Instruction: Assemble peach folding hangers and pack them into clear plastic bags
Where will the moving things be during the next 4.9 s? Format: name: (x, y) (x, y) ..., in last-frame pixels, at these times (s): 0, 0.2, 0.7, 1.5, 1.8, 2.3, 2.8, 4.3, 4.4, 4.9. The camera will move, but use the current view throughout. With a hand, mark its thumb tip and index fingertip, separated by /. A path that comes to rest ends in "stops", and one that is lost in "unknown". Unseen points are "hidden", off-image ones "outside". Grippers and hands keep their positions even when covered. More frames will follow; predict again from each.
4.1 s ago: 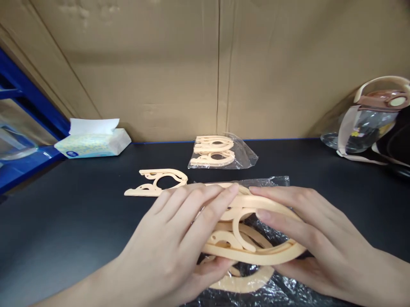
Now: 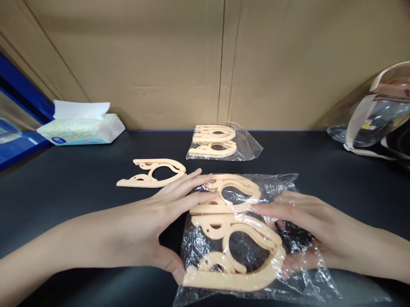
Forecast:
peach folding hanger: (236, 253) (235, 254) (234, 255) (230, 256) (230, 255) (229, 255) (227, 256) (225, 255) stops
peach folding hanger: (154, 173) (154, 173) (154, 173) (154, 173) (154, 173) (154, 173) (154, 173) (157, 179) (158, 177) (183, 173)
left hand: (184, 281)/(217, 194) (183, 275)/(216, 191) (178, 273)/(212, 188) (168, 297)/(215, 194) (166, 297)/(215, 194) (165, 303)/(214, 196) (168, 302)/(216, 194) (147, 180)/(166, 158) (146, 176)/(168, 157) (181, 188)/(196, 141)
right hand: (280, 271)/(248, 211) (278, 265)/(248, 213) (287, 259)/(254, 219) (273, 251)/(246, 218) (273, 255)/(245, 219) (274, 256)/(246, 218) (278, 257)/(247, 222) (292, 259)/(256, 223) (288, 246)/(255, 214) (294, 189)/(283, 172)

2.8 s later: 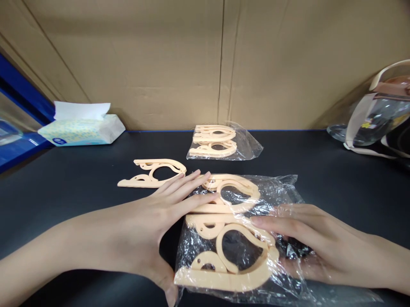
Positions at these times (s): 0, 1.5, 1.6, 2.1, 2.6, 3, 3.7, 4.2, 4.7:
peach folding hanger: (154, 173) (158, 178) (159, 177) (184, 173) (247, 226) (249, 206) (265, 221) (338, 191) (306, 216)
left hand: (169, 300)/(217, 194) (148, 180)/(166, 158) (146, 176)/(168, 156) (182, 187)/(197, 140) (231, 249)/(240, 192) (216, 222)/(220, 170) (235, 236)/(240, 188) (225, 238)/(230, 175) (223, 245)/(232, 186)
right hand: (279, 255)/(248, 221) (293, 257)/(257, 222) (289, 244)/(256, 213) (294, 188)/(283, 171) (278, 219)/(294, 241) (285, 201)/(300, 225) (265, 242)/(262, 181) (335, 202)/(310, 168) (311, 234)/(277, 188)

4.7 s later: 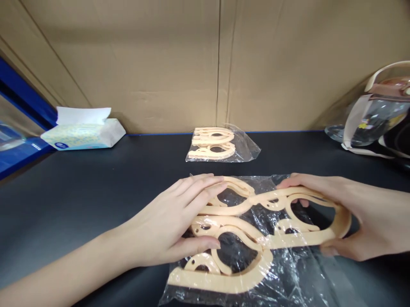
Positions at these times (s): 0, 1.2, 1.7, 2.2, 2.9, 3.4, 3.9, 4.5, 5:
peach folding hanger: (301, 217) (235, 216) (225, 215) (227, 214) (213, 200) (213, 200) (213, 200) (229, 209) (234, 215)
clear plastic bag: (242, 240) (244, 242) (244, 240) (244, 241) (253, 233) (232, 226) (225, 218) (228, 216) (233, 222)
left hand: (221, 246)/(230, 188) (218, 239)/(229, 189) (220, 236)/(231, 191) (219, 238)/(236, 193) outside/(278, 217) (284, 295)/(283, 215) (282, 285)/(288, 266) (286, 287)/(290, 273) unknown
right hand: (308, 235)/(274, 189) (269, 233)/(245, 193) (253, 228)/(240, 198) (256, 227)/(248, 207) (284, 186)/(265, 164) (278, 184)/(254, 162) (267, 214)/(242, 175) (215, 184)/(231, 187) (207, 179)/(240, 186)

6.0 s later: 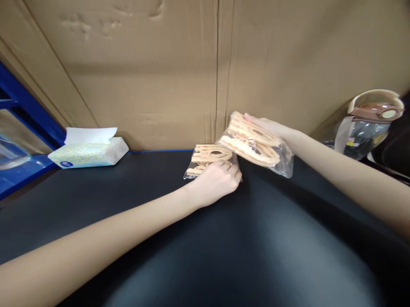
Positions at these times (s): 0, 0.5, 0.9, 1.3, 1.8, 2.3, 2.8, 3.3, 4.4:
clear plastic bag: (256, 145) (219, 159) (220, 162) (226, 160) (228, 159) (228, 159) (228, 159) (228, 159) (232, 155)
left hand: (236, 185)/(238, 176) (206, 186)/(205, 154) (207, 174)/(207, 159) (213, 175)/(211, 162) (225, 238)/(224, 197) (217, 242)/(221, 203) (218, 240)/(221, 203) unknown
right hand: (241, 117)/(239, 131) (211, 139)/(213, 135) (202, 136)/(203, 127) (197, 128)/(200, 129) (243, 213)/(237, 212) (242, 232)/(227, 203) (242, 231)/(227, 203) (243, 231)/(227, 203) (240, 150)/(241, 147)

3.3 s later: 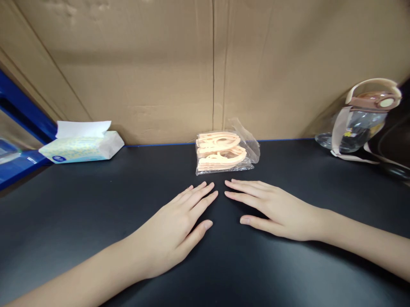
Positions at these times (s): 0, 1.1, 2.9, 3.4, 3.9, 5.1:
clear plastic bag: (225, 150) (230, 148) hidden (283, 138) (305, 152) (300, 153)
clear plastic bag: (223, 167) (223, 167) (223, 167) (223, 167) (225, 152) hidden
bunch of peach folding hangers: hidden hidden (249, 223) (244, 244) stops
bunch of peach folding hangers: (207, 150) (207, 150) (207, 150) (207, 150) (220, 150) (240, 192)
right hand: (240, 220)/(224, 194) (238, 142)/(238, 139) (242, 200)/(251, 190) (294, 125)/(293, 120) (290, 125)/(294, 118) (238, 191)/(242, 181)

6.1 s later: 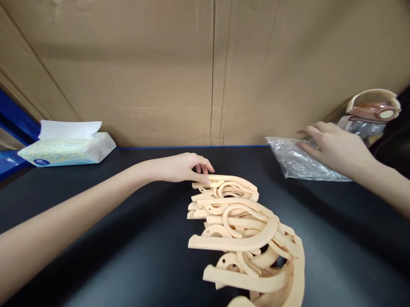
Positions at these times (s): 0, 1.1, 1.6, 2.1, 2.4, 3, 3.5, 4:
clear plastic bag: (306, 156) (304, 145) stops
peach folding hanger: (227, 188) (247, 131) (261, 133) (248, 134) (210, 127) (209, 139) (215, 146) (221, 120)
small peach hanger clip: hidden (208, 126) (200, 133) (190, 160) hidden hidden hidden (186, 163)
peach hanger arm piece: hidden hidden hidden hidden (235, 116) (239, 156) (247, 157) (243, 151)
left hand: (213, 181)/(213, 176) (214, 102)/(217, 113) (213, 106)/(215, 123) (202, 134)/(201, 135) (208, 130)/(215, 138) (221, 138)/(222, 149) (222, 129)/(219, 134) (225, 124)/(222, 129)
right hand: (291, 144)/(298, 147) (223, 105)/(241, 122) (224, 118)/(217, 124) (254, 89)/(249, 95) (246, 114)/(253, 109) (228, 142)/(224, 143) (231, 150)/(233, 145) (227, 118)/(227, 124)

